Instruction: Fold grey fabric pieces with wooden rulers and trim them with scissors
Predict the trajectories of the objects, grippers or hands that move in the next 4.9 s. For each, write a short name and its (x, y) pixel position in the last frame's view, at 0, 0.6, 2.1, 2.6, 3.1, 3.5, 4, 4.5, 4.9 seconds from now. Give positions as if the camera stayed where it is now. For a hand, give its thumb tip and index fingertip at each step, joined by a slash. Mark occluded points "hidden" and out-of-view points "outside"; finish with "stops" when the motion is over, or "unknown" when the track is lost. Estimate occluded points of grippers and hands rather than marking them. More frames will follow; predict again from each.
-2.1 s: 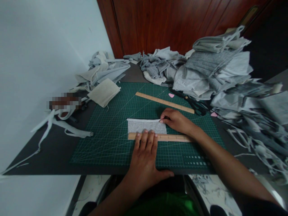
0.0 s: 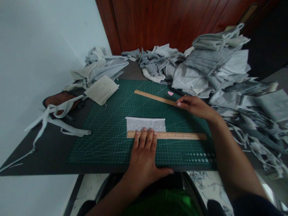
wooden ruler: (163, 100) (163, 100) (159, 101) (159, 102) (155, 107) (163, 128) (162, 127) (163, 119) (164, 118)
right hand: (176, 105)/(176, 107) (172, 110)/(171, 110) (169, 106)/(168, 106) (173, 107)/(172, 106) (170, 113)/(172, 114) (173, 126)/(175, 125) (157, 127)/(153, 132) (158, 120)/(153, 123) (157, 118)/(152, 121)

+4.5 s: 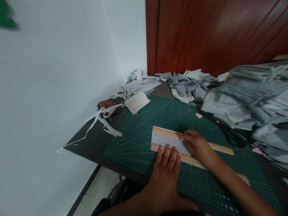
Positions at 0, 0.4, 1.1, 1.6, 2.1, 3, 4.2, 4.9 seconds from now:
right hand: (184, 139)/(177, 141) (184, 136)/(177, 138) (188, 136)/(185, 136) (188, 136)/(184, 137) (188, 137)/(185, 138) (189, 138)/(189, 140) (189, 137)/(191, 140) (190, 138)/(192, 140)

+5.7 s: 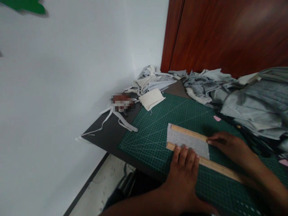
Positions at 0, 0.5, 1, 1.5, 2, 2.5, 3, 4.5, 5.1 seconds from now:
right hand: (207, 139)/(208, 142) (207, 140)/(209, 142) (209, 140)/(209, 142) (208, 140)/(209, 142) (208, 140)/(209, 142) (207, 139)/(209, 142) (207, 139)/(209, 142) (207, 140)/(208, 141) (217, 130)/(214, 132)

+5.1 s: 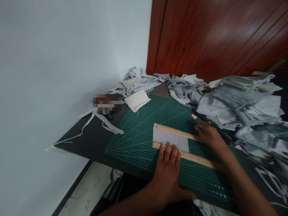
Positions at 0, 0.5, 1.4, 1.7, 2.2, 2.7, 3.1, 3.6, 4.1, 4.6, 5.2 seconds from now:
right hand: (195, 127)/(192, 129) (188, 151)/(192, 151) (189, 158)/(191, 157) (189, 158)/(192, 158) (189, 158)/(192, 158) (186, 148)/(187, 150) (185, 137)/(179, 133) stops

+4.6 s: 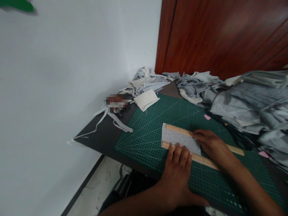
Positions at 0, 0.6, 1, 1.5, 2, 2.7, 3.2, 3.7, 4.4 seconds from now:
pink tailor's chalk: (207, 117) (207, 117) (207, 117) (207, 117) (207, 117) (206, 117) (204, 117) (202, 119) (158, 137)
right hand: (198, 138)/(189, 135) (197, 138)/(188, 134) (200, 137)/(194, 130) (148, 189)/(135, 184) (192, 138)/(187, 131) (209, 121)/(206, 115) (200, 118)/(202, 115) (198, 115)/(199, 112) (161, 140)/(162, 144)

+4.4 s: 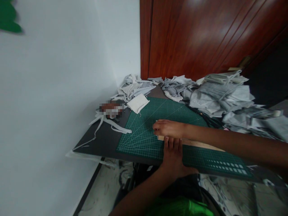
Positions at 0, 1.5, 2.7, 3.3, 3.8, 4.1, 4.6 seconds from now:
pink tailor's chalk: (154, 131) hidden hidden hidden (158, 137) (159, 134) (165, 133)
right hand: (158, 134)/(159, 137) (161, 135)/(161, 140) (161, 137)/(161, 140) (160, 136)/(160, 139) (161, 137)/(161, 141) (161, 134)/(159, 138) (167, 132)/(165, 135)

